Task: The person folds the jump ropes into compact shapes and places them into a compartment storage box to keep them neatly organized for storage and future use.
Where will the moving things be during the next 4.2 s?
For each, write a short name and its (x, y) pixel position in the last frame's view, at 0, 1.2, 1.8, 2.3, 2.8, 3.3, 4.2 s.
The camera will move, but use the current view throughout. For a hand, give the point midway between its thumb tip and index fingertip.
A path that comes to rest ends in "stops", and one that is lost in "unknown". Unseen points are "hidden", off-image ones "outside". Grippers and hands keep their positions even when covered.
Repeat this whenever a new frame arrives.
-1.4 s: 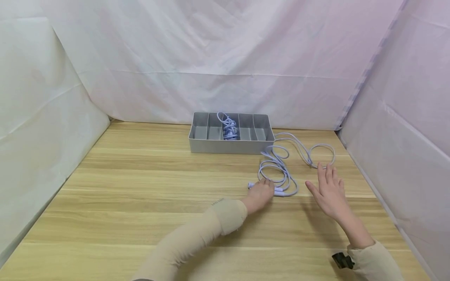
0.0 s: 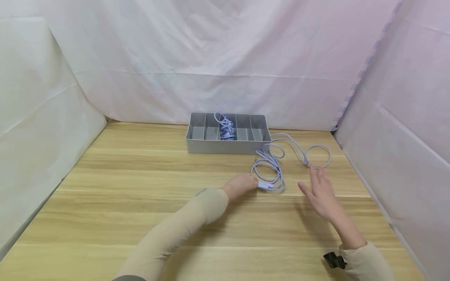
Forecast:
light blue jump rope: (265, 184) (236, 169) (225, 178) (222, 179) (221, 184) (222, 185) (206, 151)
left hand: (253, 185) (237, 181) (227, 192) (219, 197) (217, 204) (218, 206) (210, 172)
right hand: (309, 174) (266, 152) (241, 158) (244, 161) (238, 160) (240, 158) (234, 147)

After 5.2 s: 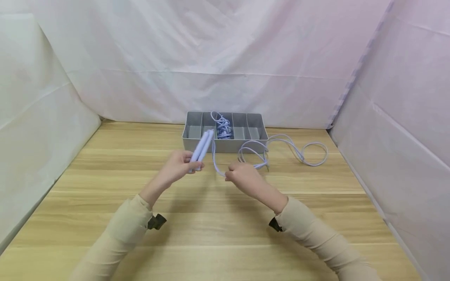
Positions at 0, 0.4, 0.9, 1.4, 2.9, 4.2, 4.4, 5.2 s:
light blue jump rope: (202, 148) (213, 175) (227, 180) (220, 169) (196, 148) (171, 137) (176, 142) (204, 173)
left hand: (202, 164) (206, 183) (211, 187) (208, 172) (191, 158) (167, 149) (170, 152) (192, 180)
right hand: (227, 180) (219, 183) (216, 173) (216, 165) (217, 165) (233, 177) (232, 182) (230, 165)

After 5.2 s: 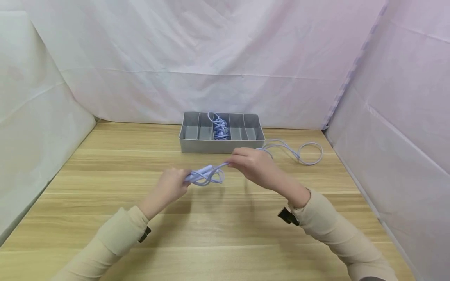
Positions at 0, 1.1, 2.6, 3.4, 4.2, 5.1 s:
light blue jump rope: (202, 174) (224, 188) (189, 143) (157, 133) (195, 167) (229, 214)
left hand: (190, 181) (212, 189) (183, 152) (157, 143) (187, 178) (214, 217)
right hand: (227, 165) (222, 155) (214, 176) (232, 177) (221, 186) (218, 158)

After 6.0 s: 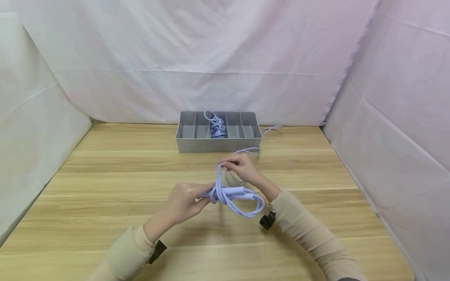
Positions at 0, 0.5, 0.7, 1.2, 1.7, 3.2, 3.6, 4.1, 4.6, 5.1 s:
light blue jump rope: (225, 193) (213, 173) (205, 163) (193, 153) (182, 147) (208, 183) (221, 211) (226, 209) (222, 195) (201, 161)
left hand: (215, 194) (202, 175) (198, 169) (191, 160) (179, 154) (196, 193) (206, 213) (213, 209) (211, 193) (194, 168)
right hand: (222, 164) (222, 172) (220, 176) (216, 180) (216, 183) (222, 161) (226, 155) (233, 157) (227, 169) (222, 178)

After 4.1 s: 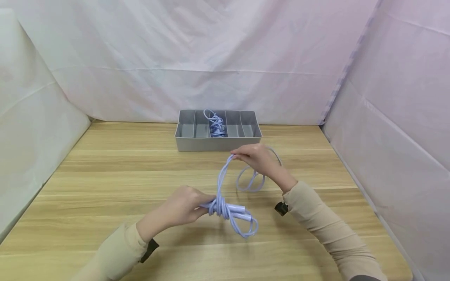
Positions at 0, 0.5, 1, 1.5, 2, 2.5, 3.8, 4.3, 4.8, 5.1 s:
light blue jump rope: (225, 208) (222, 195) (200, 160) (182, 149) (181, 151) (194, 166) (215, 190) (215, 184) (201, 162) (183, 146)
left hand: (213, 208) (210, 192) (193, 168) (180, 158) (179, 161) (186, 180) (204, 201) (206, 192) (195, 174) (180, 160)
right hand: (233, 157) (227, 169) (222, 177) (218, 182) (222, 175) (221, 168) (217, 162) (212, 164) (216, 169) (212, 162)

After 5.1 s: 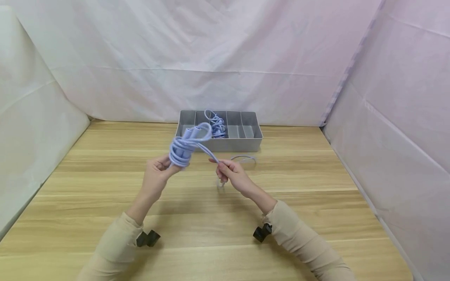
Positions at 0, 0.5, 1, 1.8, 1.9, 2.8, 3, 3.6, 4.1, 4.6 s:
light blue jump rope: (184, 147) (157, 133) (155, 133) (203, 174) (209, 182) (222, 198) (219, 185) (193, 150) (180, 146) (201, 169)
left hand: (181, 161) (158, 147) (154, 144) (192, 185) (195, 192) (212, 204) (208, 192) (187, 163) (177, 158) (195, 181)
right hand: (213, 163) (220, 167) (225, 178) (218, 167) (219, 161) (222, 164) (222, 166) (221, 174) (227, 177) (228, 172)

